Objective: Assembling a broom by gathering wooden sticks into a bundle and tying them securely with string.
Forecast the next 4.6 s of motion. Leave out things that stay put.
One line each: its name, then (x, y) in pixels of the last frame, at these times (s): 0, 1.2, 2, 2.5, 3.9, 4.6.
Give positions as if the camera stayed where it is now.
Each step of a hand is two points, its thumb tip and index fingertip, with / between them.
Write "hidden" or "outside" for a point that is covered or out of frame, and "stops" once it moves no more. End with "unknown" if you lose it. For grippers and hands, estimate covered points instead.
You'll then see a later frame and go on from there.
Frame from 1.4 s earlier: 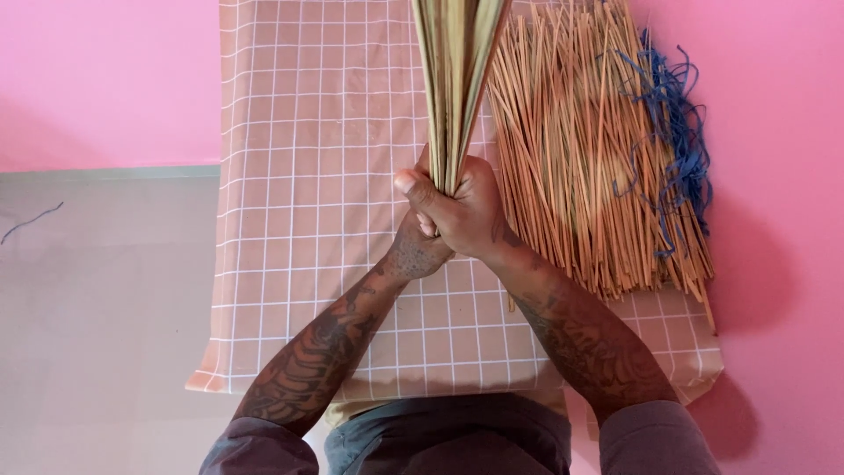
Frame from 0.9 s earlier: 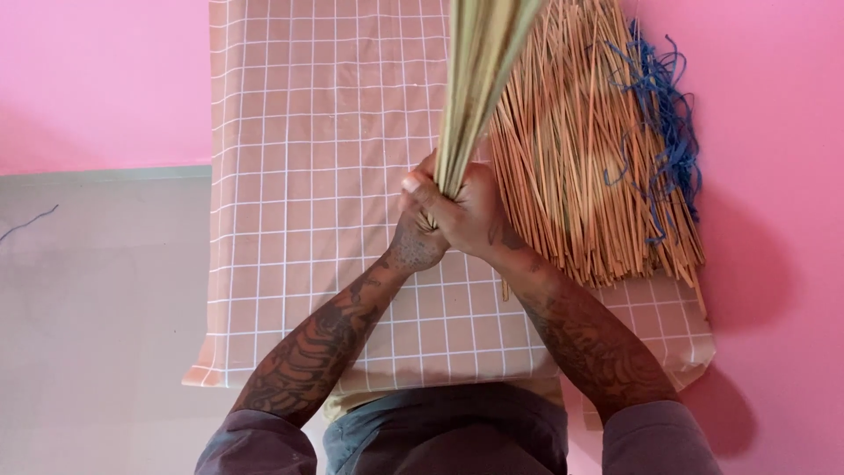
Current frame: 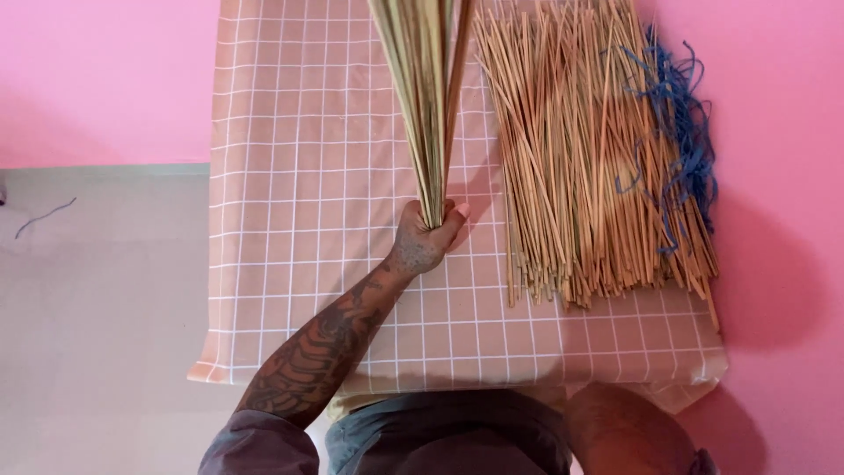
bundle of thin wooden sticks: (427, 79) (224, 129) (219, 169) (251, 216) (258, 283) (269, 293)
left hand: (464, 207)/(445, 235) (411, 172)/(412, 216) (427, 200)/(428, 181) (437, 235)/(447, 199) (425, 248)/(414, 237) (428, 248)/(421, 235)

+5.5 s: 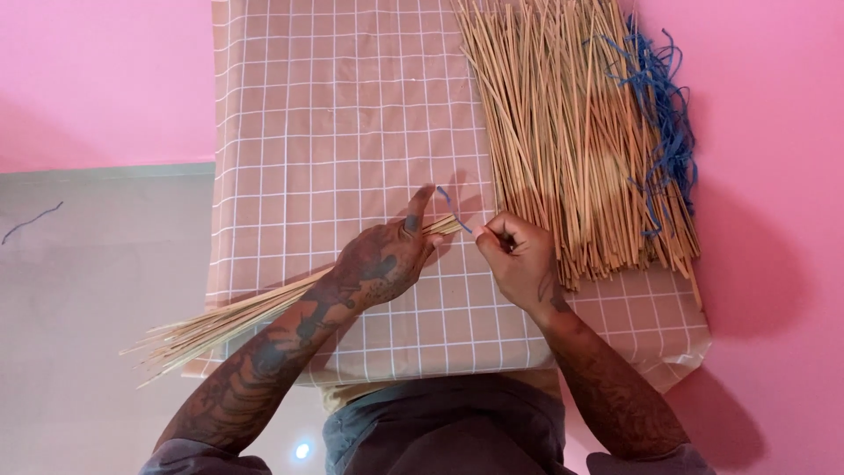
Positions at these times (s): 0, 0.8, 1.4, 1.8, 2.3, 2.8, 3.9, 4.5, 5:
bundle of thin wooden sticks: (290, 293) (288, 291) (270, 283) (270, 285) (273, 290) (291, 282) (288, 291) (281, 299) (274, 295)
short piece of blue string: (456, 216) (445, 237) (440, 239) (439, 249) (446, 257) (455, 265) hidden (440, 246) (443, 253)
left hand: (437, 235)/(430, 188) (433, 234)/(429, 223) (425, 220)/(419, 242) (424, 228)/(428, 245) (433, 246)/(443, 260) (444, 266)/(471, 247) (440, 256)/(438, 247) stops
right hand: (479, 233)/(486, 253) (460, 252)/(465, 269) (454, 259)/(439, 256) (454, 261)/(441, 258) (455, 256)/(449, 252) (458, 238)/(459, 241) (447, 245)/(453, 254) (461, 266)/(451, 264) (466, 268)/(454, 265)

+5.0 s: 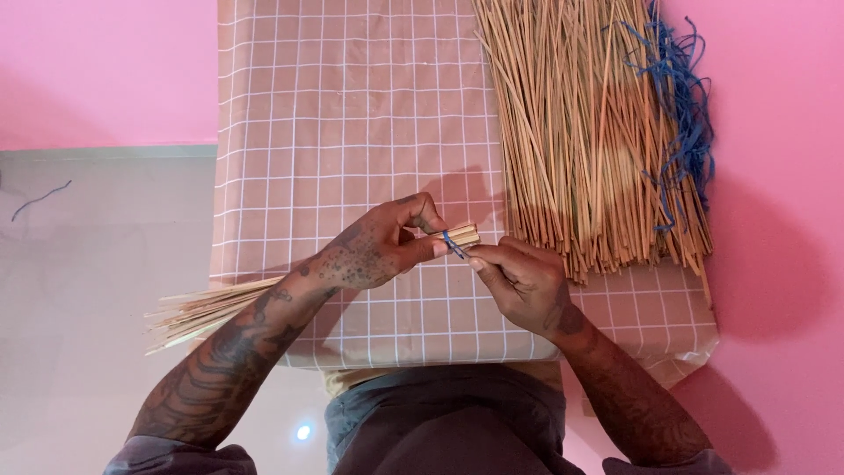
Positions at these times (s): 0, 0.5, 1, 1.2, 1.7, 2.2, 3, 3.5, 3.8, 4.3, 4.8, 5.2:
bundle of thin wooden sticks: (276, 284) (277, 287) (278, 285) (284, 283) (282, 279) (269, 281) (399, 262) (342, 322) (355, 343) (369, 339) (377, 339) (377, 335)
short piece of blue string: (451, 243) (453, 250) (453, 255) (453, 257) (457, 260) (453, 239) (441, 233) (445, 230) (447, 228) (448, 212) (456, 205) (448, 201)
left hand: (443, 245)/(441, 236) (447, 252)/(444, 239) (449, 261)/(445, 250) (450, 263)/(443, 253) (449, 263)/(447, 257) (443, 240)/(439, 231) (435, 239)/(445, 229) (439, 222)/(449, 225) (435, 213)/(446, 223) (430, 206)/(438, 201) (435, 199)/(439, 189) (430, 196)/(428, 175)
right hand: (475, 259)/(462, 255) (463, 267)/(458, 280) (458, 257)/(464, 265) (455, 256)/(455, 253) (457, 228)/(457, 230) (450, 225)/(458, 231) (454, 249)/(446, 246) (457, 234)/(454, 235) (456, 232)/(457, 228) (447, 215)/(448, 215) (445, 208)/(448, 207) (443, 204)/(440, 202)

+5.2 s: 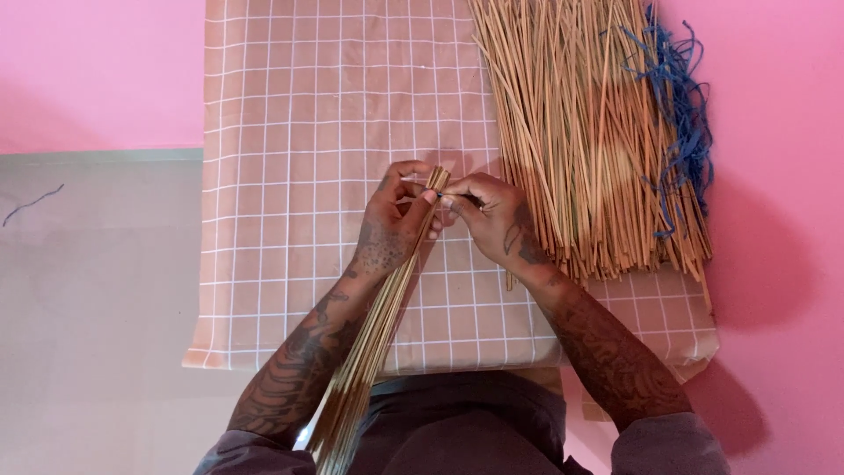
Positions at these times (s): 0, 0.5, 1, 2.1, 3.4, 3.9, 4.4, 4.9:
short piece of blue string: (448, 197) (453, 195) (435, 186) hidden hidden hidden (432, 198) (439, 195)
left hand: (431, 191)/(428, 171) (433, 195)/(437, 191) (425, 184)/(425, 183) (429, 194)/(431, 189) (431, 193)/(435, 191) (429, 192)/(433, 188) (422, 193)/(426, 178) (444, 205)/(433, 192)

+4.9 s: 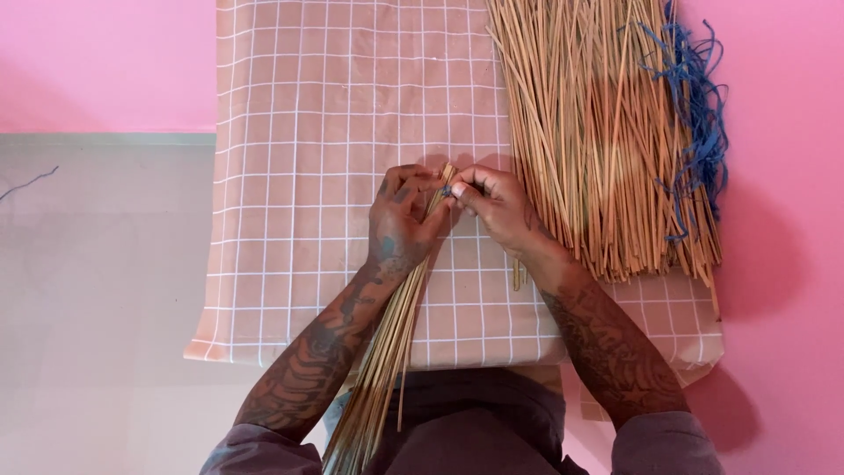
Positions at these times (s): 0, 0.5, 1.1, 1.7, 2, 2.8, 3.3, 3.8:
bundle of thin wooden sticks: (393, 330) (394, 331) (391, 329) (397, 329) (394, 328) (388, 253) (336, 67) (348, 73)
short piece of blue string: (447, 190) (447, 190) (442, 191) (441, 194) (438, 192) (500, 166) (382, 233) (347, 219)
left hand: (452, 200)/(442, 187) (438, 186)/(432, 187) (432, 187)/(429, 189) (428, 189)/(425, 189) (425, 182)/(414, 182) (391, 278)/(398, 244) (352, 89)/(352, 74) (329, 133)/(340, 79)
right hand: (454, 185)/(449, 189) (459, 189)/(457, 195) (455, 194)/(450, 196) (456, 194)/(449, 201) (456, 195)/(450, 197) (516, 145)/(509, 130) (380, 268)/(406, 249) (347, 249)/(367, 229)

